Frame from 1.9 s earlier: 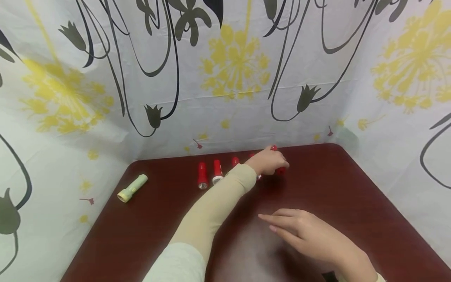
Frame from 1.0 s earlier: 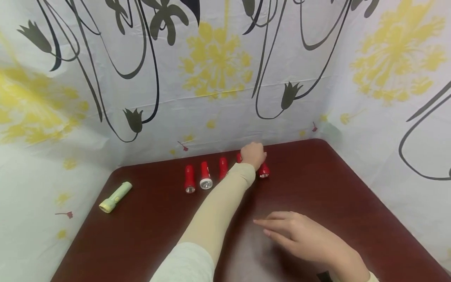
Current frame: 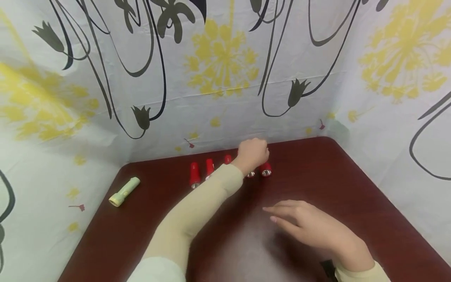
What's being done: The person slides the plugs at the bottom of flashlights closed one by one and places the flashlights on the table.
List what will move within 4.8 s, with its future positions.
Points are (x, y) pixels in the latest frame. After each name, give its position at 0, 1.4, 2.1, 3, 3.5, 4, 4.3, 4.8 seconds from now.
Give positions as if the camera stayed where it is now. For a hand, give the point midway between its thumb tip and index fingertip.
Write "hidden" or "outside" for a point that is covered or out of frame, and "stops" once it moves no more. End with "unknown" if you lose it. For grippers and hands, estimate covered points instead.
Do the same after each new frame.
left hand: (268, 153) (207, 203) (203, 207) (197, 209) (193, 209) (152, 182) (135, 183) (135, 189)
right hand: (270, 216) (276, 202) (272, 204) (267, 208) (264, 210) (245, 222) (245, 224) (248, 224)

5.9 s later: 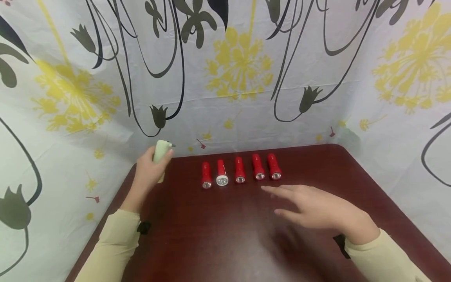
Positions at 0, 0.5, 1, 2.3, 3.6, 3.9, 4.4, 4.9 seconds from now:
pale green flashlight: (161, 160) (195, 176) (224, 207) (232, 218) (242, 224) (245, 227) (243, 226) (236, 209)
left hand: (170, 151) (209, 169) (242, 206) (251, 219) (261, 226) (264, 230) (261, 227) (252, 207)
right hand: (273, 202) (268, 197) (267, 215) (272, 225) (277, 227) (277, 227) (276, 223) (287, 203)

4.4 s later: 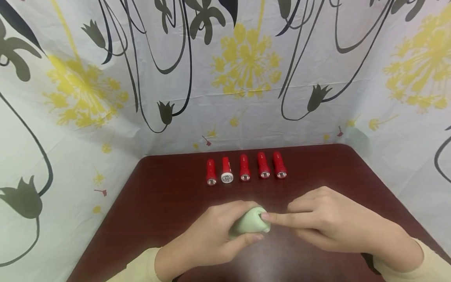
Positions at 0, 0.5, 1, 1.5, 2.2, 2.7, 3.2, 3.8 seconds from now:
pale green flashlight: (249, 223) (241, 206) (242, 195) (271, 166) (292, 160) (296, 163) stops
left hand: (266, 225) (257, 204) (258, 182) (287, 153) (300, 154) (304, 163) (305, 158) (278, 164)
right hand: (283, 222) (293, 202) (298, 205) (281, 224) (274, 239) (274, 242) (275, 235) (290, 204)

